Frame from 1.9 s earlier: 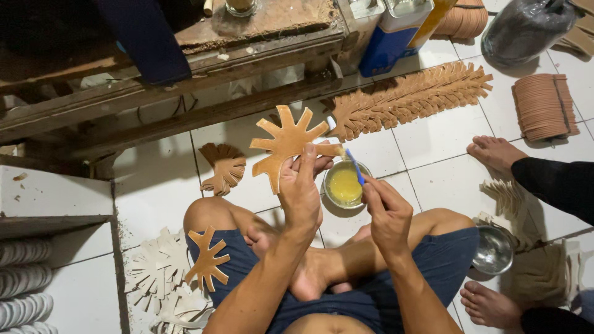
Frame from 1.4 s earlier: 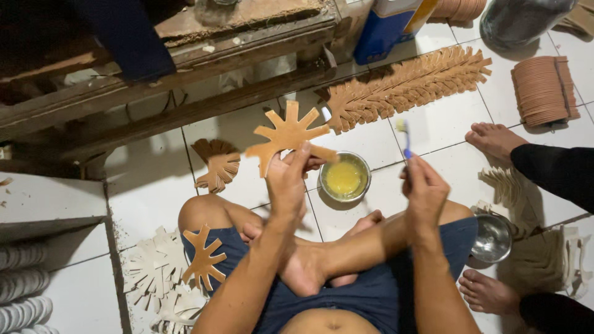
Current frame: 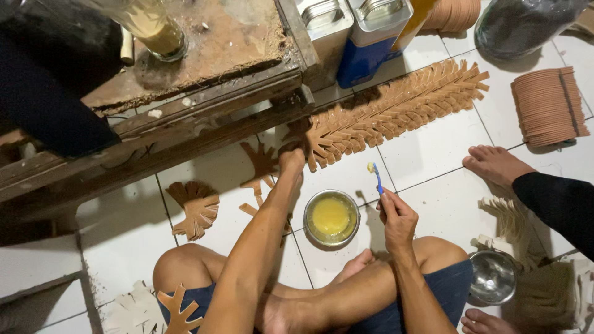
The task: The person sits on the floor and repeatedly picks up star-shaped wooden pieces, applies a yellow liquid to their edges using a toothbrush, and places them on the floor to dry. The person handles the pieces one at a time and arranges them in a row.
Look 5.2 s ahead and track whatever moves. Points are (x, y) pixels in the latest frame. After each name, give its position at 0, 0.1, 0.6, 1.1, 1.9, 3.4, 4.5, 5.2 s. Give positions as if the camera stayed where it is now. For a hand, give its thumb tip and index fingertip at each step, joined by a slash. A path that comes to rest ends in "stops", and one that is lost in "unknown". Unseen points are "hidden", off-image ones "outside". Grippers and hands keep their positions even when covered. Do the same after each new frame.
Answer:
blue toothbrush: (377, 179) (375, 180) (369, 181) (340, 188) (343, 179) (351, 184) (347, 194) (344, 190)
tan star-shaped piece: (262, 163) (262, 163) (262, 163) (262, 163) (262, 163) (262, 157) (296, 143) (300, 136)
left hand: (300, 148)/(299, 150) (299, 148)/(298, 149) (296, 151)/(297, 154) (256, 165)/(256, 163) (277, 200)/(256, 195) (271, 167)/(260, 167) (297, 132)/(299, 132) (258, 157)/(258, 153)
right hand: (384, 195)/(380, 188) (383, 197)/(379, 189) (377, 197)/(373, 190) (352, 201)/(348, 191) (355, 190)/(353, 182) (361, 199)/(358, 191) (359, 208)/(356, 200) (357, 203)/(354, 195)

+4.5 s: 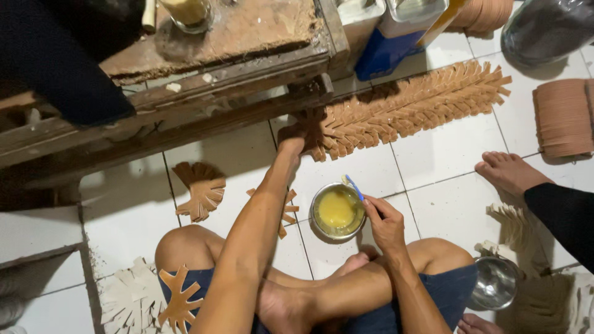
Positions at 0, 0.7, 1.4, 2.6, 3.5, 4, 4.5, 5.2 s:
blue toothbrush: (355, 188) (352, 184) (352, 172) (359, 167) (366, 196) (387, 220) (355, 221) (377, 225)
tan star-shaped piece: hidden hidden hidden (85, 270) (276, 220) (321, 244) (313, 254) (315, 247)
left hand: (309, 122)/(311, 121) (267, 144)/(267, 139) (141, 273)/(123, 273) (80, 270)/(87, 265) (265, 213)/(272, 205) (319, 230)/(326, 220) (308, 239)/(321, 220) (314, 244)/(325, 229)
right hand: (366, 203)/(363, 195) (364, 198)/(361, 190) (364, 185)/(363, 179) (370, 178)/(368, 174) (381, 209)/(379, 201) (406, 243)/(401, 227) (372, 243)/(364, 228) (393, 249)/(389, 233)

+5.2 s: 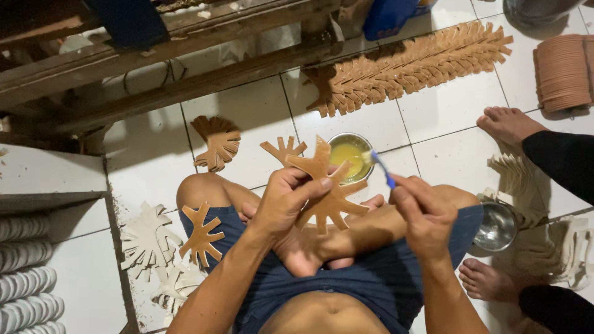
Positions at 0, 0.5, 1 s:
blue toothbrush: (383, 170) (366, 167) (379, 174)
tan star-shaped piece: (326, 188) (324, 190) (310, 174)
right hand: (399, 190)/(395, 176) (387, 188)/(382, 173) (395, 194)/(390, 181)

